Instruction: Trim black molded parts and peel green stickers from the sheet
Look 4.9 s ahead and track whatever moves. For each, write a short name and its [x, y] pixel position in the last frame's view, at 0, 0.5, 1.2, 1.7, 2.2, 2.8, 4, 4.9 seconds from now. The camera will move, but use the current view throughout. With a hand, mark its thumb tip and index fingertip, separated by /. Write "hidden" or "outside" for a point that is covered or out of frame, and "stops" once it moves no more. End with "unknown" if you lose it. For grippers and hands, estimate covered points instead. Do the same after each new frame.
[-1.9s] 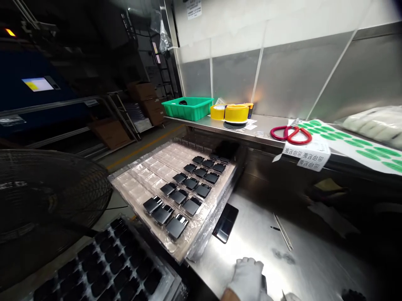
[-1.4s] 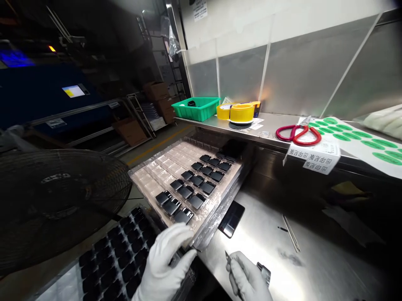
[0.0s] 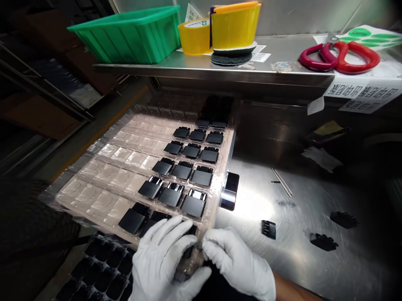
small metal trimming blade: [200, 245] [202, 233] [201, 232] [201, 231] [201, 231] [201, 230] [201, 230] [200, 239]
left hand: [204, 260]/[196, 239] [206, 261]/[193, 224] [198, 240]/[196, 223] [198, 239]/[198, 223] [198, 238]/[199, 222] [199, 240]/[195, 220] [198, 239]/[201, 225] [197, 241]/[199, 238]
right hand: [203, 244]/[214, 263] [206, 233]/[216, 253] [204, 234]/[212, 251] [205, 233]/[212, 249] [205, 231]/[212, 248] [204, 232]/[211, 248] [202, 233]/[210, 248] [200, 243]/[210, 257]

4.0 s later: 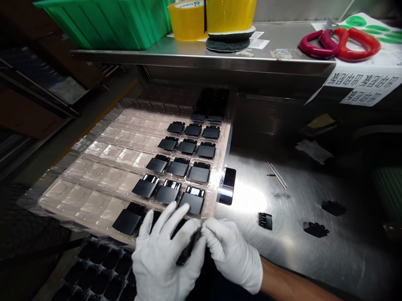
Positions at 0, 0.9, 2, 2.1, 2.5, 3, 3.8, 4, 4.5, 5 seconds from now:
small metal trimming blade: [200, 227] [200, 236] outside [245, 288] [205, 227] [203, 227] [202, 227] [202, 227] [197, 237] [204, 219]
left hand: [198, 237]/[200, 223] [197, 239]/[198, 236] unknown
right hand: [202, 230]/[210, 245] [200, 241]/[210, 255] outside outside [208, 228]/[214, 245] [206, 226]/[213, 241] [204, 227]/[212, 242] [204, 228]/[209, 242] [200, 236]/[211, 249] [206, 221]/[215, 235]

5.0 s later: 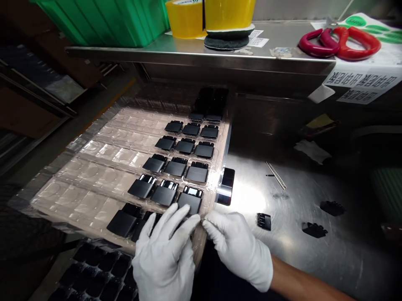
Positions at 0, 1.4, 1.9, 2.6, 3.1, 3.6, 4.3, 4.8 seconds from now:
small metal trimming blade: [202, 221] [201, 221] [200, 221] [201, 222] [200, 222] [199, 222] [200, 224] [198, 232]
left hand: [185, 232]/[199, 217] [182, 234]/[197, 216] [184, 230]/[198, 217] [182, 233]/[197, 215] [182, 230]/[197, 216] [182, 232]/[197, 218] [181, 235]/[196, 221] [183, 235]/[196, 228]
right hand: [204, 223]/[213, 237] [203, 223]/[212, 239] [202, 222]/[212, 238] [202, 223]/[212, 238] [200, 223]/[213, 237] [200, 223]/[211, 238] [200, 227]/[210, 241] [197, 231]/[206, 245]

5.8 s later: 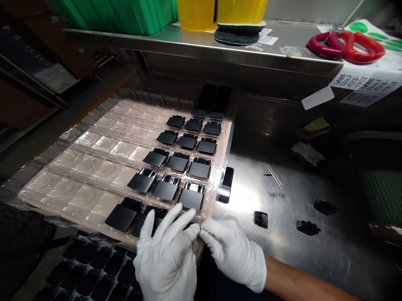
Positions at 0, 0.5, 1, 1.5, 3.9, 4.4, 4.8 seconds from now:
small metal trimming blade: [200, 231] [198, 238] [198, 238] [197, 239] outside outside outside
sheet of green stickers: [374, 33] [374, 33] [374, 33] [374, 33] outside outside [396, 47]
left hand: [188, 232]/[201, 234] [186, 236]/[199, 241] [185, 235]/[199, 241] [185, 232]/[201, 240] outside outside outside
right hand: [198, 234]/[208, 247] [196, 239]/[209, 251] [197, 237]/[211, 247] [199, 238]/[208, 248] outside outside outside

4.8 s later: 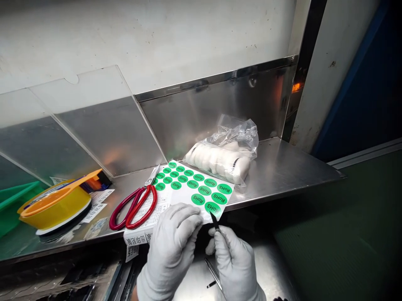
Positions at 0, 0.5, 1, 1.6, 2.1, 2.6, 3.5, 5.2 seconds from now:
small metal trimming blade: [215, 222] [216, 220] [215, 223] [215, 225] [216, 222] [215, 221] [218, 219] [226, 211]
left hand: [193, 225]/[202, 220] [203, 220]/[209, 214] [205, 221]/[210, 216] [205, 220]/[210, 214] [206, 219]/[209, 216] stops
right hand: [218, 235]/[208, 234] [220, 234]/[212, 224] [219, 239]/[215, 220] [219, 241]/[215, 222] [219, 237]/[215, 219] [217, 236]/[213, 216] [221, 233]/[209, 231] [233, 218]/[227, 230]

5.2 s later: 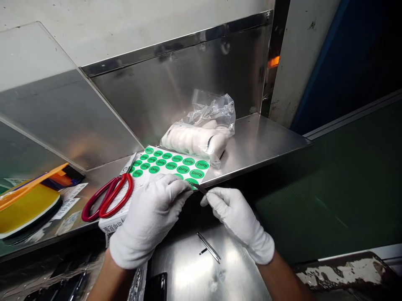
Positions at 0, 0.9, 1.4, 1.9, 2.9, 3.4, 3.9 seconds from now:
small metal trimming blade: [201, 190] [200, 189] [200, 193] [197, 193] [191, 195] [188, 192] [189, 198]
right hand: [207, 195]/[202, 207] [208, 195]/[206, 210] [206, 199]/[203, 212] [204, 200]/[199, 213] [198, 204]/[192, 216] [195, 201]/[188, 212] [195, 206]/[188, 217]

